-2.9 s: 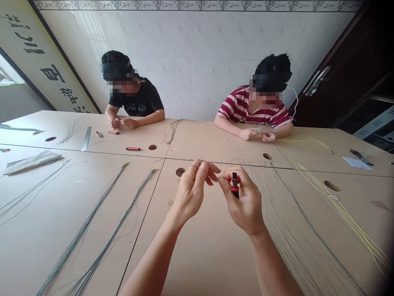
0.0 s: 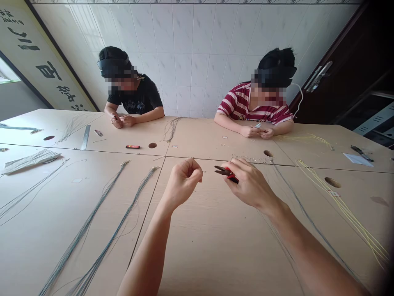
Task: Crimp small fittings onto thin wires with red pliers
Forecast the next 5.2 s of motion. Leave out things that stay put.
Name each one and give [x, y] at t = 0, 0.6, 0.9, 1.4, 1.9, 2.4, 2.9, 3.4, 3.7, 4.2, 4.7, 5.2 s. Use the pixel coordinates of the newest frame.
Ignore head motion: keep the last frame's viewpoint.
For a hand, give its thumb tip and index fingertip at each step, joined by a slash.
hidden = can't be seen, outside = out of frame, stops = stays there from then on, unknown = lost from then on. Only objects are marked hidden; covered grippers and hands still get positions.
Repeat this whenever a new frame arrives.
red-handled pliers: [228, 173] [223, 173] [222, 173] [222, 173] [227, 174] [227, 176] [226, 181] [227, 187] [227, 189] [228, 201] [230, 189] [221, 187]
thin wire with small fitting: [204, 172] [205, 172] [205, 172] [205, 172] [208, 173] [209, 174] [209, 182] [209, 189] [208, 191] [198, 184] [199, 184] [205, 189]
left hand: [197, 173]/[197, 179] [198, 174]/[198, 179] [198, 174]/[199, 179] [198, 175]/[200, 180] [205, 176]/[207, 178] [196, 167]/[193, 178] [200, 165]/[188, 174] [203, 169]/[190, 176] [205, 171]/[191, 176] [197, 166]/[184, 172] [189, 161]/[176, 175] [195, 166]/[182, 180]
right hand: [226, 173]/[223, 174] [225, 170]/[224, 173] [225, 170]/[223, 173] [226, 170]/[223, 174] [231, 172]/[229, 176] [231, 174]/[230, 178] [230, 176]/[230, 182] [231, 177]/[231, 186] [231, 178]/[231, 187] [229, 188]/[231, 197] [214, 188]/[212, 192] [206, 185]/[210, 194]

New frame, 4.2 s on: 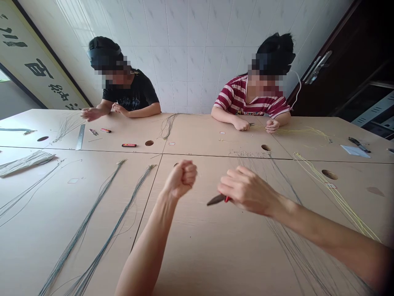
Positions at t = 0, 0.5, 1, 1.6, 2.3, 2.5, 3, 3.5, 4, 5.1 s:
red-handled pliers: [225, 197] [226, 185] [217, 183] [215, 186] [219, 186] [220, 187] [226, 188] stops
thin wire with small fitting: [195, 181] [195, 181] [201, 186] [200, 180] [205, 179] [205, 179] [209, 178] [209, 181] stops
left hand: [194, 163]/[180, 170] [184, 158]/[171, 172] [190, 163]/[177, 177] [186, 161]/[176, 175] [192, 163]/[181, 177] [192, 162]/[180, 177] [192, 163]/[192, 176] [206, 181]/[207, 178] [209, 181]/[207, 186] [206, 184]/[204, 187]
right hand: [226, 184]/[228, 193] [210, 185]/[209, 189] [201, 182]/[206, 191] [202, 185]/[203, 183] [209, 182]/[209, 186] [210, 182]/[211, 188] [215, 184]/[214, 187] [218, 185]/[216, 189] [214, 183]/[216, 190] [214, 185]/[217, 191]

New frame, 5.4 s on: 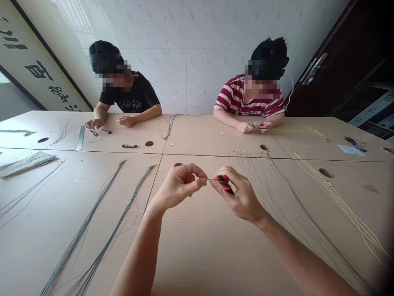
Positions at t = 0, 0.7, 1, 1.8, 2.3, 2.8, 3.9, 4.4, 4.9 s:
red-handled pliers: [225, 183] [232, 185] [235, 184] [230, 188] [235, 189] [230, 189] [231, 191] [230, 190] [233, 187]
thin wire with small fitting: [208, 180] [210, 179] [215, 179] [213, 182] [217, 183] [210, 182] [215, 185] [215, 185] [213, 182]
left hand: [206, 180]/[203, 183] [202, 185]/[203, 190] [204, 182]/[205, 186] [197, 164]/[197, 172] [193, 158]/[196, 163] [185, 153]/[187, 160] [213, 186]/[210, 189] [211, 185]/[209, 189] [209, 184]/[207, 188]
right hand: [213, 182]/[216, 187] [219, 181]/[222, 188] [222, 181]/[225, 188] [219, 185]/[223, 193] [224, 185]/[225, 192] [221, 186]/[222, 193] [219, 188]/[223, 194] [219, 188]/[222, 194] [223, 185]/[222, 187]

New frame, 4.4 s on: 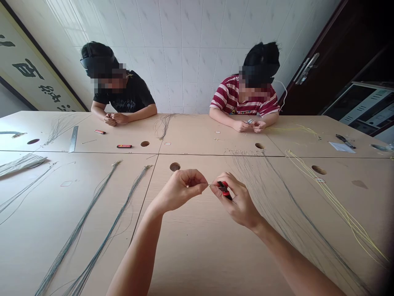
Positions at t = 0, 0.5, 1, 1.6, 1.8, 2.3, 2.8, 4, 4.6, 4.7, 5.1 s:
red-handled pliers: [225, 190] [228, 186] [223, 186] [221, 186] [221, 186] [223, 185] [229, 181] [232, 189] [234, 193] [234, 192] [233, 185]
thin wire with small fitting: [209, 185] [208, 182] [205, 184] [204, 184] [203, 184] [201, 181] [203, 180] [211, 189] [211, 194] [212, 191] [209, 182]
left hand: [206, 185]/[204, 189] [203, 184]/[202, 188] [202, 184]/[200, 188] [200, 185]/[199, 190] [200, 185]/[199, 189] [190, 164]/[195, 168] [190, 175]/[195, 169] [200, 189]/[190, 191] [200, 193]/[190, 196] [202, 190]/[190, 195] [203, 179]/[206, 188]
right hand: [213, 187]/[217, 194] [218, 185]/[217, 186] [225, 183]/[221, 185] [224, 183]/[220, 187] [224, 183]/[220, 187] [226, 184]/[221, 187] [233, 179]/[227, 182] [239, 178]/[235, 186] [239, 183]/[238, 190] [237, 184]/[234, 189] [219, 187]/[213, 180]

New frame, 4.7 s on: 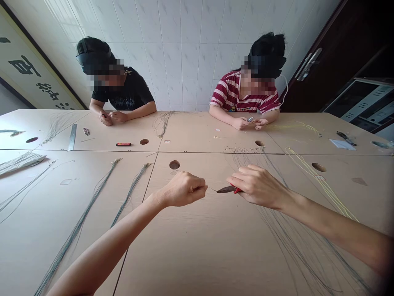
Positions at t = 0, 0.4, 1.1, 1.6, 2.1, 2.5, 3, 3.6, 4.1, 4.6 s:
red-handled pliers: [234, 189] [232, 183] [234, 187] [234, 192] [230, 195] [230, 196] [238, 194] [243, 188] [327, 154] [314, 169]
thin wire with small fitting: [212, 189] [208, 179] [213, 185] [213, 188] [211, 189] [212, 190] [215, 187] [220, 186] [278, 172] [251, 235]
left hand: [202, 188]/[190, 192] [202, 177]/[205, 186] [205, 184]/[210, 189] [208, 190]/[210, 193] [205, 190]/[208, 189] [209, 193]/[210, 191] [210, 190]/[207, 195] [205, 181]/[211, 182] [178, 240]/[185, 253] [131, 254]/[144, 239]
right hand: [237, 182]/[233, 187] [218, 185]/[213, 178] [218, 186]/[223, 199] [217, 190]/[220, 199] [219, 192]/[219, 198] [218, 193]/[217, 198] [221, 193]/[222, 196] [228, 184]/[230, 194] [303, 146]/[305, 154] [289, 168]/[291, 174]

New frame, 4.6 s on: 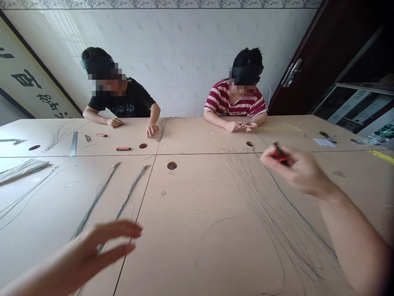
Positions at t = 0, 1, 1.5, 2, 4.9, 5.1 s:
red-handled pliers: [282, 156] [244, 183] hidden hidden hidden hidden
thin wire with small fitting: [237, 215] [226, 166] [230, 147] [231, 161] hidden hidden
left hand: [136, 234]/[146, 224] [224, 158]/[220, 164] [228, 127]/[221, 132] [236, 142]/[232, 141] [151, 224]/[145, 206] [145, 227]/[135, 211]
right hand: [264, 157]/[267, 163] [237, 180]/[231, 188] unknown

